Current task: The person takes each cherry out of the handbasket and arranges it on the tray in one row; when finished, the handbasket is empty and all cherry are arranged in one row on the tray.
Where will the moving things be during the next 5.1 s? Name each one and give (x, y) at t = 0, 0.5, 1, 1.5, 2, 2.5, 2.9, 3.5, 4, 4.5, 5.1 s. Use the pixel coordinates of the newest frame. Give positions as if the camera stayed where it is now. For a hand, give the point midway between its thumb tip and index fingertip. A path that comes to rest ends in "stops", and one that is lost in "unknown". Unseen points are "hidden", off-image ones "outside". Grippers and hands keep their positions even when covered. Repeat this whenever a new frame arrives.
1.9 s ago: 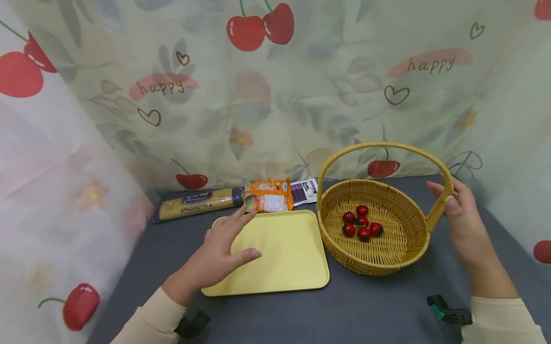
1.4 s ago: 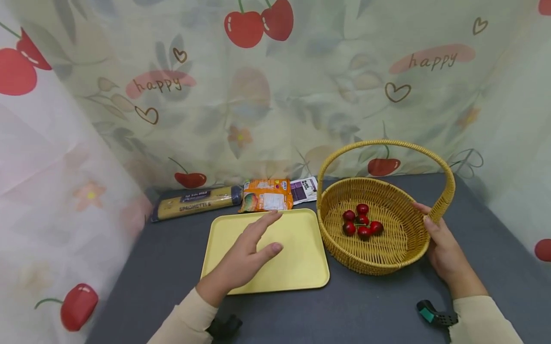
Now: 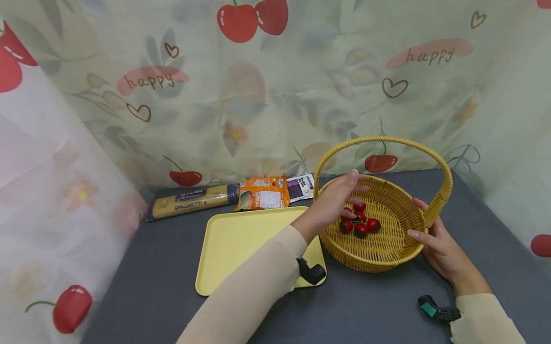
red cherry: (374, 226) (374, 226) (374, 226) (377, 226) (381, 207) (371, 190) (348, 199) (295, 217) (282, 226) (290, 232) (307, 242)
left hand: (359, 173) (374, 185) (382, 207) (377, 225) (383, 208) (372, 186) (352, 196) (300, 215) (286, 223) (293, 231) (311, 240)

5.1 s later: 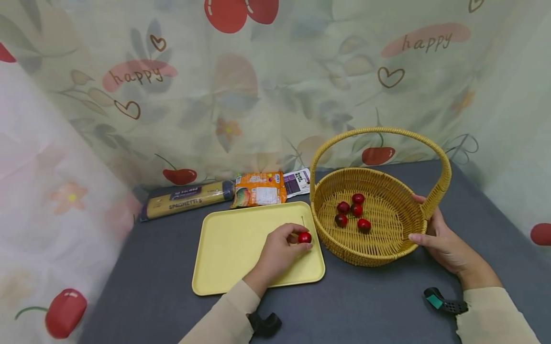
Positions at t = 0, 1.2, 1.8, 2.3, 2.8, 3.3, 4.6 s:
left hand: (309, 236) (301, 219) (303, 207) (334, 185) (352, 179) (368, 188) (372, 234)

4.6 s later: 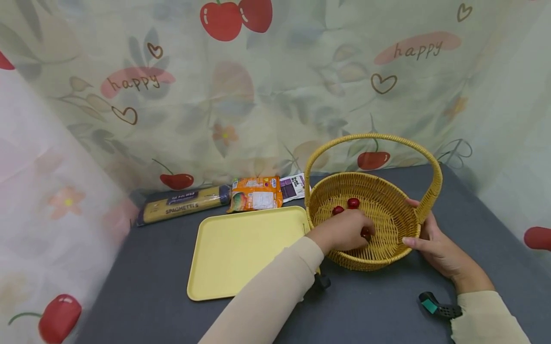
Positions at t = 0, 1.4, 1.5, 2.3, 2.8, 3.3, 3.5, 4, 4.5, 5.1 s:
red cherry: (365, 233) (331, 209) (325, 211) (289, 228) (288, 239) (291, 245) stops
left hand: (367, 237) (336, 207) (330, 209) (293, 226) (290, 237) (294, 242) (295, 242) (296, 242) (295, 242) (281, 220)

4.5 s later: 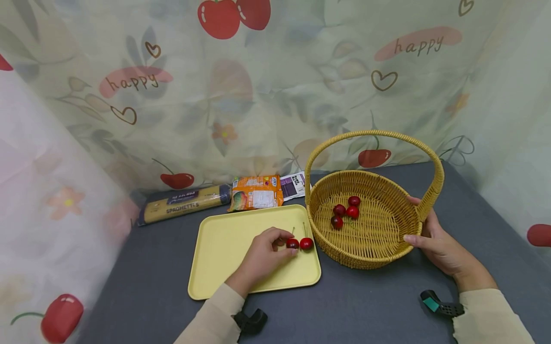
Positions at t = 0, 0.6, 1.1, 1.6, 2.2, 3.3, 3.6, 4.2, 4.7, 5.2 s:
red cherry: (337, 222) (337, 222) (337, 222) (337, 222) (337, 222) (349, 219) (353, 218) (352, 204) (339, 199) (304, 207)
left hand: (295, 240) (282, 219) (294, 205) (332, 187) (350, 183) (349, 220) (355, 224) (358, 203) (344, 197) (310, 207)

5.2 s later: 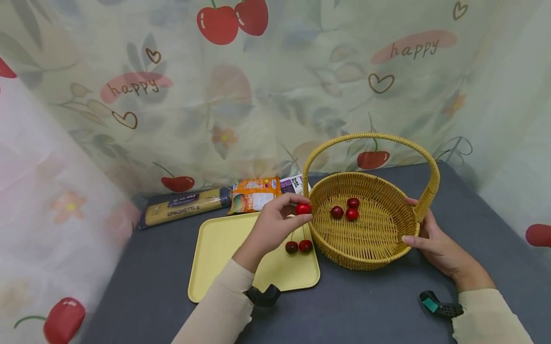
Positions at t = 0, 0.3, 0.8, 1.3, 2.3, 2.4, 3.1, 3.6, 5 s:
red cherry: (303, 209) (286, 217) (269, 231) (271, 245) (277, 246) stops
left hand: (309, 209) (292, 217) (275, 230) (276, 243) (281, 243) (281, 244) (282, 243) (268, 226) (328, 181)

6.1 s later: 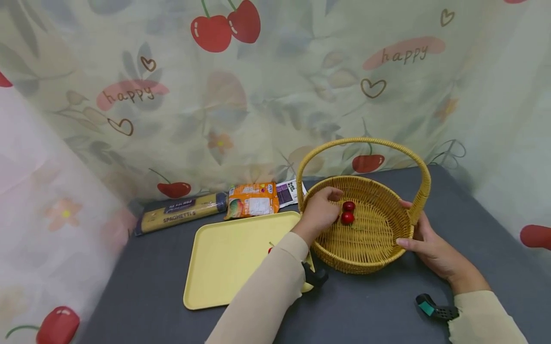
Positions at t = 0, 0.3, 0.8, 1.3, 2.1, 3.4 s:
red cherry: hidden hidden hidden (331, 195) (326, 206) (263, 241)
left hand: (338, 199) (338, 206) (336, 210) (339, 189) (331, 201) (267, 236)

